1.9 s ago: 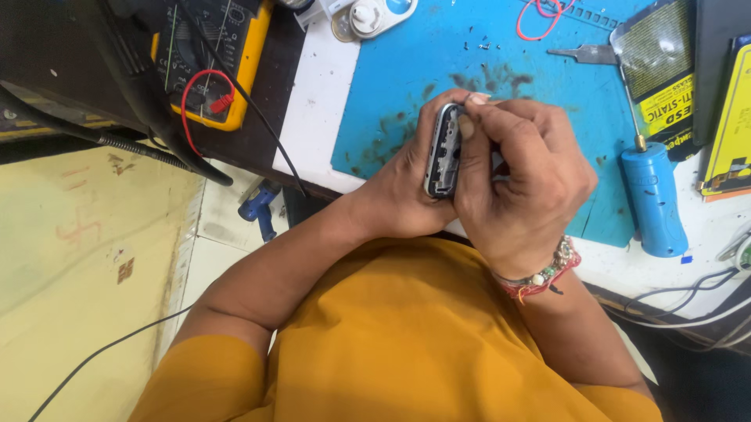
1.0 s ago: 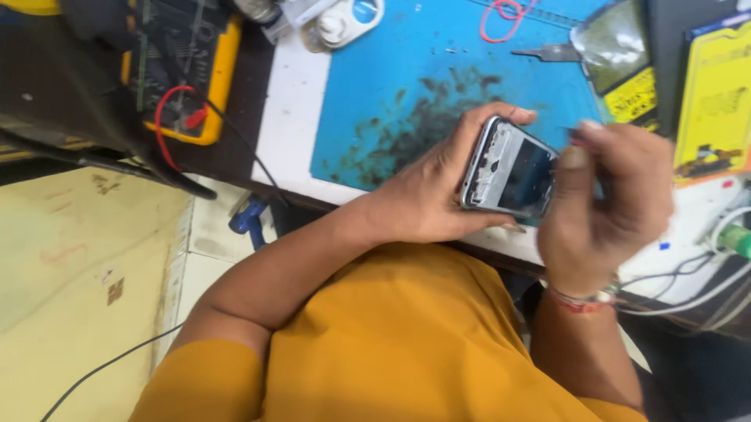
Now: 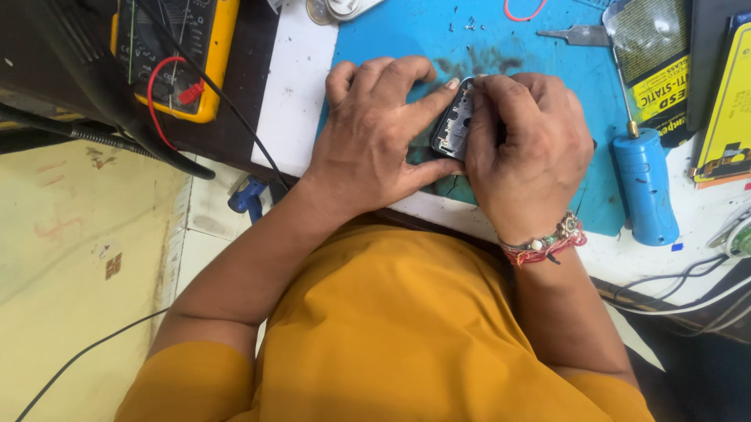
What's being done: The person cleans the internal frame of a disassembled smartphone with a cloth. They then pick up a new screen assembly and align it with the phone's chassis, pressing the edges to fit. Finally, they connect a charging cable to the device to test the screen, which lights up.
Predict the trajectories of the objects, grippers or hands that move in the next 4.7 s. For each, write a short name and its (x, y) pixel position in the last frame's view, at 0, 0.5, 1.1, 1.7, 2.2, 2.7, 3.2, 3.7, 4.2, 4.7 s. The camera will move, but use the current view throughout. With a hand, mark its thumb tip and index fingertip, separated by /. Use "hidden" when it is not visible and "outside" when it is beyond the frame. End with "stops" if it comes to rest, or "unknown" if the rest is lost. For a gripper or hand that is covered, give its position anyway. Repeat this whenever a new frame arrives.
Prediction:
disassembled smartphone chassis: (460, 124) (512, 122) (464, 113) (462, 111) (516, 117) (516, 155) (501, 153) (491, 134) (485, 133) (508, 129)
left hand: (458, 175)/(453, 87) (452, 168)/(455, 90) (458, 164)/(453, 90) (456, 163)/(457, 86) (454, 153)/(457, 86) (466, 173)/(461, 101) (481, 241)/(452, 114) (474, 225)/(465, 102) (474, 223)/(467, 101) (470, 231)/(471, 105)
right hand: (486, 97)/(486, 88) (467, 148)/(457, 129) (497, 91)/(493, 80) (491, 90)/(488, 80) (464, 148)/(449, 135) (495, 207)/(563, 145) (571, 180)/(580, 138) (534, 78)/(528, 69) (533, 91)/(514, 65) (495, 167)/(472, 148)

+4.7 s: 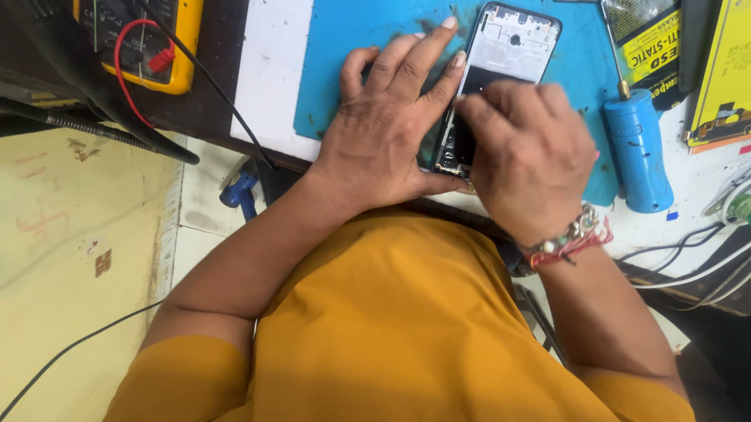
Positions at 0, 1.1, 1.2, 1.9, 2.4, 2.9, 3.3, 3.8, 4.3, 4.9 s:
disassembled smartphone chassis: (495, 84) (476, 94) (481, 82) (516, 102) (497, 114) (490, 98) (475, 92) (474, 92) (494, 87) (464, 95)
pink utility knife: hidden hidden hidden (556, 139) (662, 131) (484, 111) hidden hidden hidden (566, 94)
left hand: (464, 195)/(457, 63) (461, 188)/(457, 70) (460, 188)/(458, 69) (508, 214)/(475, 72) (431, 171)/(471, 62) (441, 162)/(403, 62) (435, 144)/(401, 68) (430, 143)/(404, 67) (425, 142)/(408, 70) (435, 152)/(406, 74)
right hand: (484, 121)/(460, 102) (529, 49)/(501, 25) (508, 84)/(482, 64) (554, 142)/(564, 124) (646, 117)/(661, 102) (475, 109)/(475, 103) (443, 68)/(438, 59) (445, 78)/(429, 62) (443, 128)/(419, 102) (460, 144)/(432, 132)

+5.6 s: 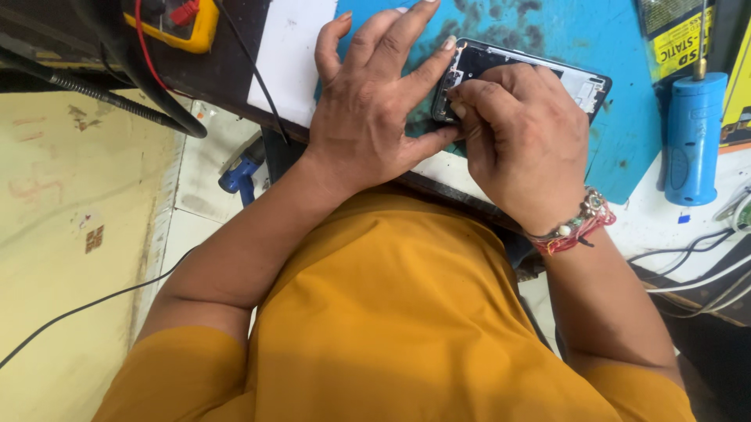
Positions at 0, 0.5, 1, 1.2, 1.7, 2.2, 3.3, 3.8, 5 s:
disassembled smartphone chassis: (516, 77) (516, 78) (501, 76) (488, 87) (539, 98) (513, 102) (505, 103) (533, 96) (528, 92)
pink utility knife: hidden hidden (589, 98) (517, 124) (600, 135) (570, 61) (657, 78) (628, 192) hidden
left hand: (449, 133)/(444, 52) (446, 133)/(444, 54) (457, 131)/(443, 57) (456, 140)/(450, 55) (473, 166)/(464, 75) (493, 200)/(492, 79) (491, 195)/(491, 64) (497, 201)/(492, 50) (491, 190)/(488, 47)
right hand: (465, 106)/(461, 98) (466, 110)/(458, 103) (475, 135)/(446, 121) (484, 134)/(493, 100) (514, 113)/(607, 101) (559, 55)/(557, 36) (537, 64)/(518, 46) (509, 179)/(485, 162) (546, 103)/(536, 93)

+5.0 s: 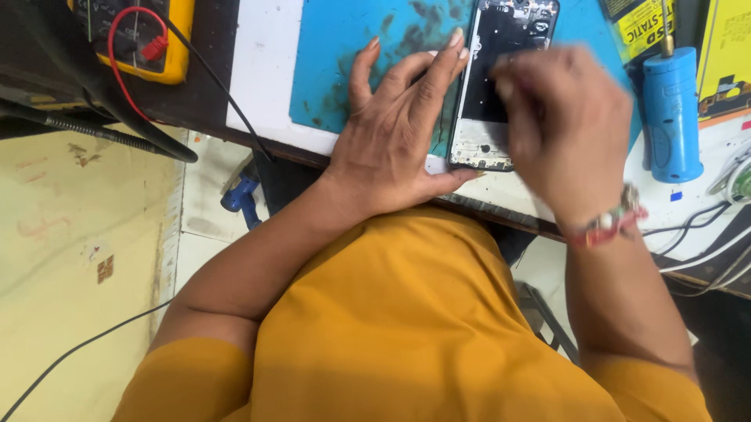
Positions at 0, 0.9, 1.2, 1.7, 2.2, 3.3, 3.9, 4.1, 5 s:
disassembled smartphone chassis: (498, 82) (487, 85) (482, 90) (495, 82) (501, 88) (447, 82) (486, 88) (482, 107) (481, 56)
pink utility knife: hidden (518, 14) hidden hidden hidden (620, 107) stops
dirty grey cloth: hidden hidden hidden hidden hidden outside (547, 130) (612, 9) (529, 35)
left hand: (477, 182)/(449, 44) (472, 183)/(451, 42) (471, 188)/(443, 40) (472, 182)/(440, 43) (470, 181)/(457, 64) (382, 27)/(516, 39) (418, 48)/(521, 69) (459, 128)/(432, 63) (406, 49)/(507, 35)
right hand: (516, 92)/(504, 82) (507, 23)/(499, 9) (495, 62)/(486, 49) (462, 143)/(456, 130) (539, 127)/(531, 117) (599, 114)/(614, 101) (563, 152)/(588, 131) (603, 11)/(615, 17) (537, 51)/(553, 32)

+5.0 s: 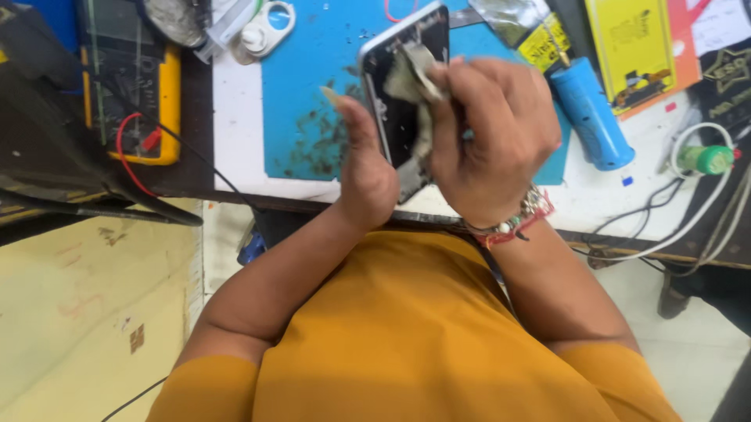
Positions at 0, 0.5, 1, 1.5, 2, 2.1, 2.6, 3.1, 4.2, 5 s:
disassembled smartphone chassis: (405, 103) (424, 104) (334, 78) (376, 110) (384, 113) (383, 111) (392, 104) (391, 100) (374, 136) (398, 305)
dirty grey cloth: (415, 88) (398, 109) (453, 130) stops
left hand: (343, 109)/(426, 83) (374, 98)/(429, 80) (272, 66)/(347, 31) (384, 113)/(375, 64) (435, 135)/(375, 76) (438, 136)/(374, 75) (441, 132)/(378, 75) (436, 125)/(382, 73) (425, 236)/(400, 56) (454, 279)/(443, 252)
right hand: (435, 95)/(437, 81) (436, 115)/(426, 98) (467, 161)/(475, 139) (434, 157)/(475, 170) (452, 156)/(492, 174) (451, 155)/(489, 175) (443, 143)/(486, 157) (435, 143)/(475, 160) (468, 244)/(472, 216) (453, 237)/(445, 214)

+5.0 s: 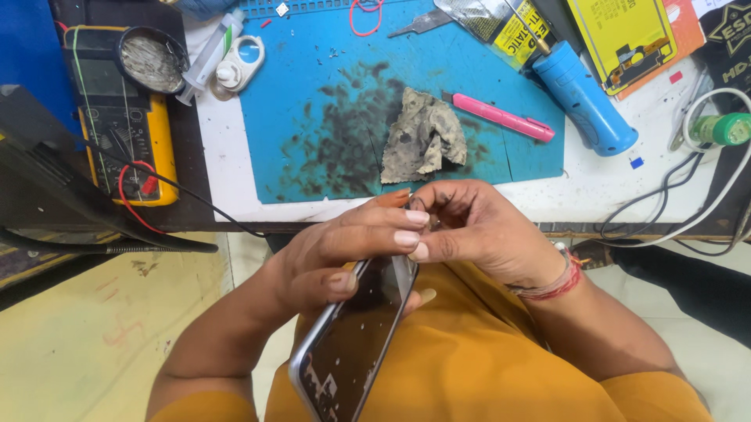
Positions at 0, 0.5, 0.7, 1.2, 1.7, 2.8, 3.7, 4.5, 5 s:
disassembled smartphone chassis: (356, 328) (401, 324) (389, 310) (396, 244) (408, 246) (341, 178) (279, 173) (235, 180) (358, 185)
left hand: (418, 294)/(357, 284) (399, 332)/(397, 382) (402, 290)/(401, 277) (412, 311)/(436, 214) (418, 300)/(443, 218) (387, 228)/(335, 133) (346, 182)/(229, 133) (299, 190)/(180, 146) (408, 207)/(312, 141)
right hand: (419, 248)/(411, 223) (424, 256)/(428, 231) (450, 260)/(460, 238) (459, 249)/(472, 232) (456, 256)/(468, 239) (586, 115)/(597, 123) (435, 160)/(452, 150) (471, 161)/(476, 159) unknown

